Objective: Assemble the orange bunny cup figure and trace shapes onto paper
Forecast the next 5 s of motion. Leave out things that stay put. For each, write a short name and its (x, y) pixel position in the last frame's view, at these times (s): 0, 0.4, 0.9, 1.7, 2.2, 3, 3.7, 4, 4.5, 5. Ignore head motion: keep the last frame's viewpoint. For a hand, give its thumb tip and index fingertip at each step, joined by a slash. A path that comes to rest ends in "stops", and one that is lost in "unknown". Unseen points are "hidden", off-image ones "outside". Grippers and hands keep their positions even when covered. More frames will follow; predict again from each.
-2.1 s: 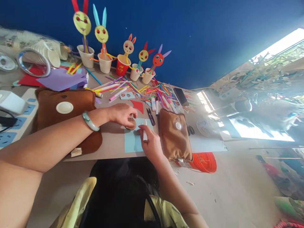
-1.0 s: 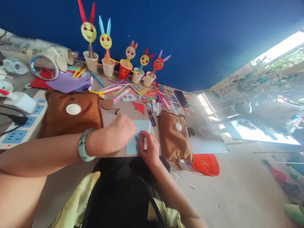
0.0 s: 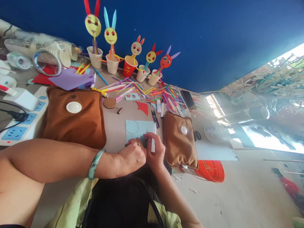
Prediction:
round brown disc: (110, 103) (110, 103) (110, 103) (123, 111) (131, 125) stops
white marker pen: (153, 139) (153, 140) (139, 111) (131, 107) (139, 121) stops
right hand: (150, 139)/(146, 135) (149, 139)/(145, 135) (133, 119)/(130, 112) (123, 117)/(123, 106) (133, 131)/(132, 123) stops

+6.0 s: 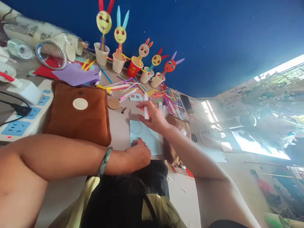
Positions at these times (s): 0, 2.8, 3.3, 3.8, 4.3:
white marker pen: (146, 107) (151, 87) (109, 82) (149, 98) (162, 117)
yellow marker cap: (109, 92) (109, 92) (120, 93) (134, 94) (156, 116)
left hand: (143, 155)/(142, 150) (149, 154)/(146, 149) (150, 152)/(145, 145) (149, 155)/(143, 144) (149, 154)/(143, 142)
right hand: (138, 116)/(138, 108) (133, 87)/(138, 85) (110, 90)/(105, 85) (137, 103)/(140, 97) (151, 121)/(155, 117)

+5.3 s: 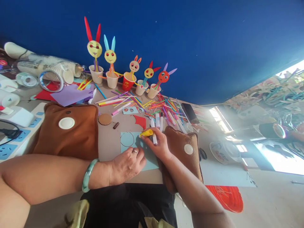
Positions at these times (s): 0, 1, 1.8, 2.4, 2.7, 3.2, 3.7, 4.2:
left hand: (139, 159)/(139, 158) (135, 159)/(140, 153) stops

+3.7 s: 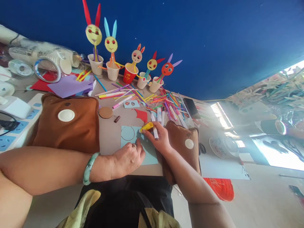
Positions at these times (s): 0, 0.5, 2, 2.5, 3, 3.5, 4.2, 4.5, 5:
white marker pen: (155, 128) (152, 128) (158, 126) (160, 127) (141, 101) (133, 126) (144, 111) (141, 100) (141, 100)
light blue paper sheet: (136, 141) (136, 141) (136, 141) (129, 141) (119, 139) (116, 134) stops
yellow marker cap: (147, 127) (145, 128) (151, 124) (153, 125) (137, 101) (128, 129) (138, 111) (136, 102) (137, 101)
left hand: (136, 153)/(140, 147) (137, 153)/(141, 147) (142, 169)/(142, 150) (134, 160)/(139, 147) (124, 159)/(134, 147) (124, 155)/(131, 142) (130, 155)/(130, 143) (135, 155)/(136, 138) (135, 155)/(136, 138)
right hand: (142, 130)/(146, 126) (141, 131)/(143, 126) (148, 126)/(151, 123) (149, 127)/(150, 123) (137, 105)/(135, 101) (130, 132)/(126, 129) (139, 114)/(138, 110) (137, 106)/(136, 102) (140, 105)/(137, 100)

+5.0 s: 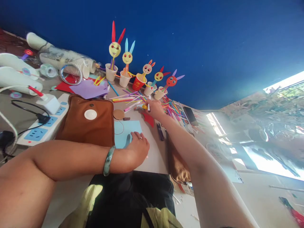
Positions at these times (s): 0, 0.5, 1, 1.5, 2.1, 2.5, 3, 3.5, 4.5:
white marker pen: (149, 106) (158, 133) (172, 130) (164, 129) (165, 132) stops
yellow marker cap: (145, 106) (153, 137) (167, 130) (160, 128) (160, 133) (159, 133) stops
small light blue paper scrap with cut-outs: (139, 108) (145, 134) (148, 134) (147, 137) (149, 138) stops
left hand: (145, 154)/(145, 139) (141, 156)/(139, 146) (150, 159)/(150, 139) (149, 164)/(151, 144) (150, 161)/(148, 141) stops
right hand: (147, 110)/(145, 106) (155, 139)/(153, 134) (161, 133)/(163, 130) (154, 131)/(156, 129) (155, 134)/(156, 131) (155, 135)/(156, 131) stops

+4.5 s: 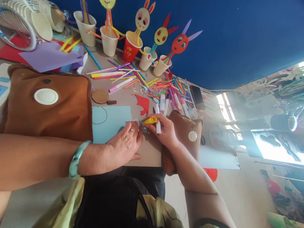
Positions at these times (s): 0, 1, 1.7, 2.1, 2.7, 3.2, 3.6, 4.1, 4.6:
left hand: (139, 153)/(140, 130) (140, 154)/(139, 131) (142, 157)/(142, 133) (141, 158)/(141, 133) (141, 157)/(141, 133) (140, 157)/(141, 134) (142, 156)/(140, 133) (147, 125)/(152, 120) (152, 120)/(151, 117)

